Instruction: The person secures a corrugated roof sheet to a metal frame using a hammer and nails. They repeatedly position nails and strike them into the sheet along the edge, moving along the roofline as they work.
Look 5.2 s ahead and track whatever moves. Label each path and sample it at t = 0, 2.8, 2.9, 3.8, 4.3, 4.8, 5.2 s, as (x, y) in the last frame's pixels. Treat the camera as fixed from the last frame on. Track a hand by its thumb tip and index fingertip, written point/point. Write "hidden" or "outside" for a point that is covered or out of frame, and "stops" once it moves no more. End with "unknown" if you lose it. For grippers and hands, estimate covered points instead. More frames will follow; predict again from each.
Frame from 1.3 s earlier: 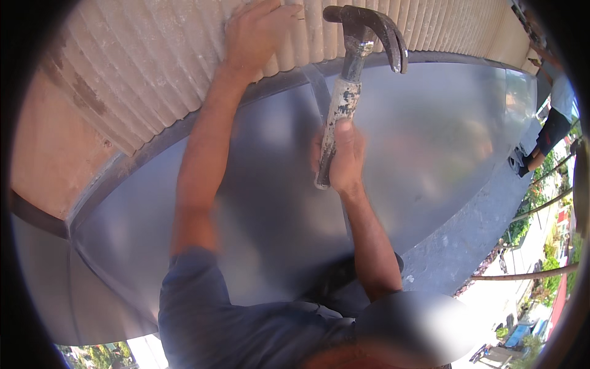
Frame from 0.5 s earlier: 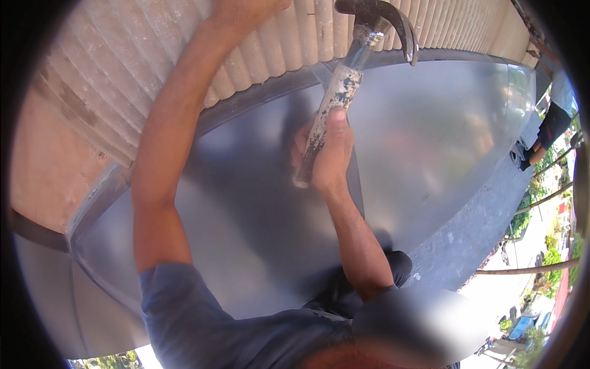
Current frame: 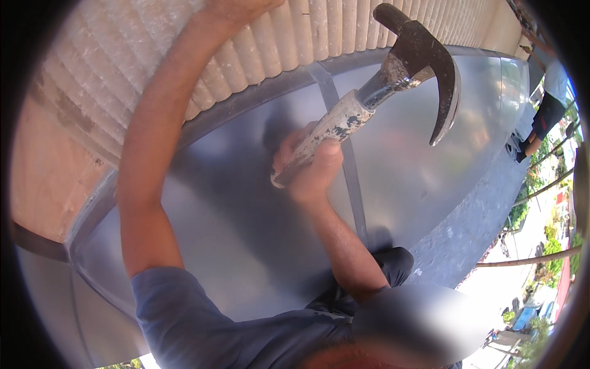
claw hammer with worn white handle: (360, 105) (267, 141) (245, 95) (256, 81) (267, 68) (267, 104) (257, 85)
right hand: (332, 133)/(293, 136) (235, 137)/(199, 142) (217, 105)/(184, 110) (227, 82)/(191, 88) (236, 67)/(199, 85) (237, 95)/(198, 99) (239, 92)/(199, 90)

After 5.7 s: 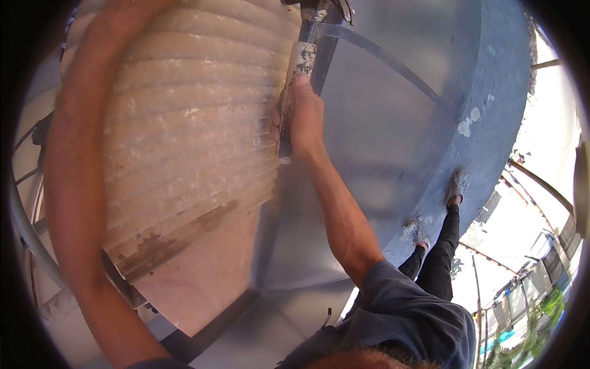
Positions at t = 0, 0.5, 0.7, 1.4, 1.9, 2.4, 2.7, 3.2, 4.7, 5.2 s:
claw hammer with worn white handle: (303, 57) (357, 72) (332, 74) (330, 78) (409, 143) (461, 220) (465, 227) (467, 232) (465, 229) (465, 226)
right hand: (309, 83)/(280, 113) (335, 92)/(299, 111) (328, 89)/(296, 113) (325, 91)/(294, 112) (401, 163)/(396, 174) (452, 231)/(453, 234) (456, 237)/(456, 241) (460, 239)/(457, 246) (463, 235)/(460, 243) (460, 215)/(457, 222)

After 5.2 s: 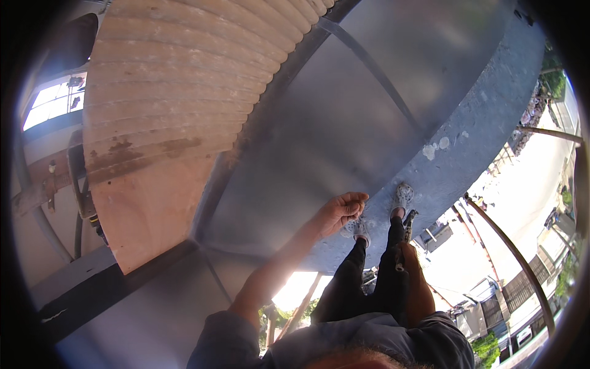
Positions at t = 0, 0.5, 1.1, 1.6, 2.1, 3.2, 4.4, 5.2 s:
claw hammer with worn white handle: (406, 237) (410, 237) (423, 232) (443, 218) (447, 154) (326, 56) (334, 56) (327, 55)
small metal nail: (361, 201) hidden hidden hidden hidden (277, 8) (274, 6) (277, 1)
left hand: (358, 204)/(359, 204) (285, 106)/(290, 108) (276, 30)/(272, 28) (272, 32)/(269, 29) (263, 20)/(257, 21) (273, 12)/(268, 10) (272, 12)/(266, 10) (274, 8)/(267, 8)
right hand: (403, 226)/(399, 231) (403, 235)/(401, 240) (416, 240)/(416, 242) (436, 227)/(434, 231) (443, 174)/(431, 173) (329, 80)/(325, 83) stops

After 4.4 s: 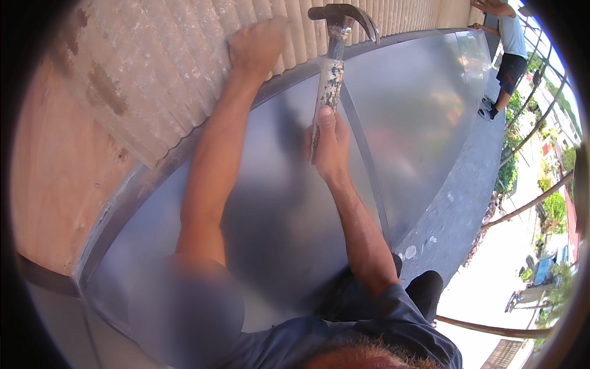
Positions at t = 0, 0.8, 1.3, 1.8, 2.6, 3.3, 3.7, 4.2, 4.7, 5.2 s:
claw hammer with worn white handle: (332, 76) (325, 73) (342, 76) (337, 79) (316, 74) (312, 76) (308, 67) (336, 74) (307, 74) (357, 139)
left hand: (286, 24)/(281, 23) (290, 23)/(283, 22) (290, 73)/(294, 61) (290, 63)/(294, 53) (290, 59)/(292, 53) (290, 55)/(290, 49) (289, 54)/(289, 47) (290, 52)/(289, 44) (284, 51)/(286, 45) (261, 48)/(264, 42)
right hand: (326, 101)/(311, 118) (324, 100)/(310, 119) (336, 111)/(315, 128) (319, 105)/(302, 119) (320, 98)/(301, 114) (314, 102)/(299, 114) (307, 96)/(293, 118) (315, 101)/(297, 119) (305, 100)/(290, 120) (357, 175)/(336, 182)

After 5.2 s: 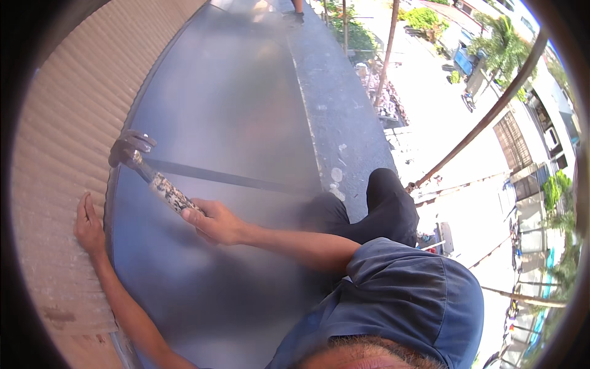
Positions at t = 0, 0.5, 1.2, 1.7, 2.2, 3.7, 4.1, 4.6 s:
claw hammer with worn white handle: (164, 188) (351, 207) (353, 209) (351, 210) (352, 208) (357, 209) (314, 169) (118, 208)
small metal nail: hidden hidden hidden (326, 249) hidden (65, 209) stops
left hand: (84, 199)/(82, 193) (311, 230)/(313, 227) (349, 236)/(355, 235) (334, 245)/(338, 246) (356, 285)/(354, 281) (69, 213)/(65, 211) (68, 211)/(63, 209) (68, 213)/(66, 214)
right hand: (184, 210)/(192, 223) (343, 219)/(342, 225) (349, 211)/(351, 221) (348, 209)/(351, 215) (350, 208)/(352, 218) (355, 210)/(357, 218) (318, 194)/(321, 204) (137, 234)/(148, 240)

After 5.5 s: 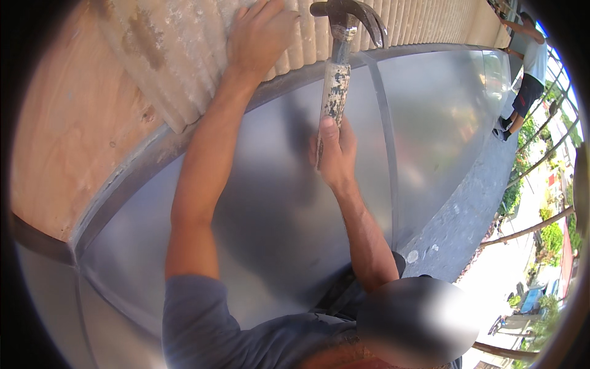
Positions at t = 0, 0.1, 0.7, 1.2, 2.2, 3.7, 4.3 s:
claw hammer with worn white handle: (337, 78) (343, 83) (348, 79) (338, 74) (353, 84) (328, 82) (349, 91)
left hand: (296, 22)/(296, 16) (297, 22)/(296, 18) (297, 21)/(294, 19) (296, 19)/(293, 18) (274, 8)/(273, 2) (278, 10)/(275, 7) (275, 9)/(271, 9)
right hand: (325, 112)/(317, 125) (326, 114)/(317, 126) (332, 115)/(323, 128) (330, 110)/(322, 126) (335, 117)/(326, 127) (317, 115)/(312, 126) (328, 128)/(321, 131)

